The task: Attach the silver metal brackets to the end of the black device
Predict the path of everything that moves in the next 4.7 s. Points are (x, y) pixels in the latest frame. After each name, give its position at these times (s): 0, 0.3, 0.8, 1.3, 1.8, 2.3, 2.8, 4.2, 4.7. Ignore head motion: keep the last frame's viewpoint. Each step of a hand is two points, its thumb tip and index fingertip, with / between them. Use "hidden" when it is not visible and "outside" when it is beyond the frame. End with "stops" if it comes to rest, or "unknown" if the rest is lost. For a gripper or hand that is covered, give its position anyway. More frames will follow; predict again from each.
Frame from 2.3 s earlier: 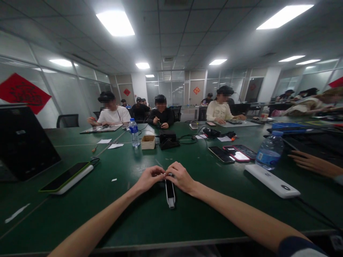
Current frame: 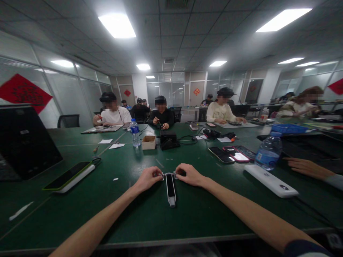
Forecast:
silver metal bracket: (162, 177) (162, 176) (161, 178) (162, 176) (162, 176) (163, 173) (189, 150) (193, 145) (193, 145)
right hand: (177, 176)/(176, 174) (177, 176)/(176, 174) (177, 176)/(176, 174) (177, 175)/(176, 173) (174, 174)/(173, 170) (164, 182)/(166, 172) (195, 151)/(197, 147) (196, 147)/(193, 145) (197, 147)/(192, 143)

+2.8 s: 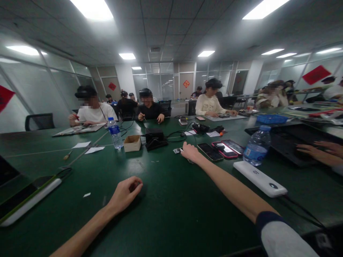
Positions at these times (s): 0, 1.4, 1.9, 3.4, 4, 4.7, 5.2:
silver metal bracket: (176, 151) (168, 148) (167, 148) (165, 153) stops
right hand: (183, 152)/(185, 147) (185, 145)/(182, 143) (186, 146)/(181, 141) (184, 145)/(189, 141) (183, 143)/(192, 139) (183, 144)/(192, 140) (183, 146)/(191, 142)

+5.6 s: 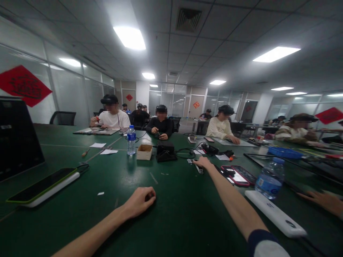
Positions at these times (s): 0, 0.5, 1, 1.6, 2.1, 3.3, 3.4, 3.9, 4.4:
black device with silver frame: (198, 167) (197, 165) (197, 166) (197, 166) (197, 163) (185, 181) (183, 186) (161, 213) (159, 219)
left hand: (155, 197)/(156, 199) (155, 198)/(156, 199) (156, 198)/(156, 199) (156, 198)/(156, 200) (156, 199)/(156, 200) (156, 193)/(157, 189) (156, 193)/(158, 187) (158, 194)/(162, 193) (160, 197)/(166, 197)

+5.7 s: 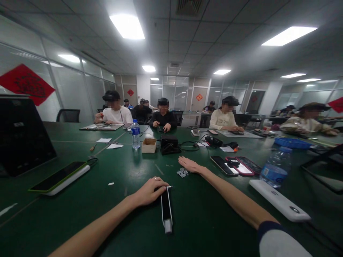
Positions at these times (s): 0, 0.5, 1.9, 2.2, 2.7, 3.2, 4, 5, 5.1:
right hand: (178, 161)/(177, 158) (216, 159)/(215, 155) (235, 163)/(230, 162) (236, 164)/(230, 162) (236, 167)/(230, 164) (236, 166)/(230, 164) (236, 167)/(230, 164) (191, 171)/(188, 168) (192, 169)/(188, 167)

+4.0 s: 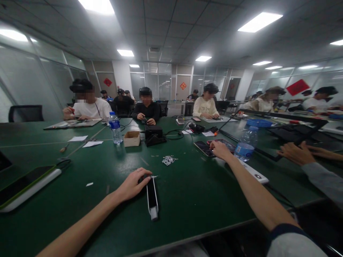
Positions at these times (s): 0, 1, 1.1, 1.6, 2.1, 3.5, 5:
right hand: (215, 150)/(211, 148) (176, 159)/(173, 158) (176, 158)/(173, 156) (212, 149)/(208, 148) (211, 151)/(205, 150) (213, 148)/(207, 145) (213, 151)/(207, 149)

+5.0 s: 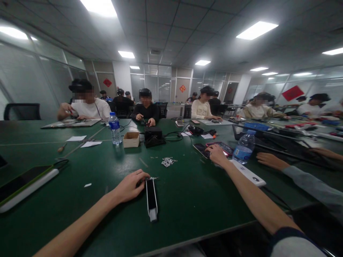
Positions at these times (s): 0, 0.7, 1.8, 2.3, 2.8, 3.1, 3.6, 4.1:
right hand: (212, 153)/(206, 151) (212, 153)/(205, 151) (173, 158)/(171, 158) (173, 159)/(175, 158) (174, 159)/(175, 157) (176, 159)/(174, 156) (176, 156)/(173, 153) (161, 171)/(158, 170)

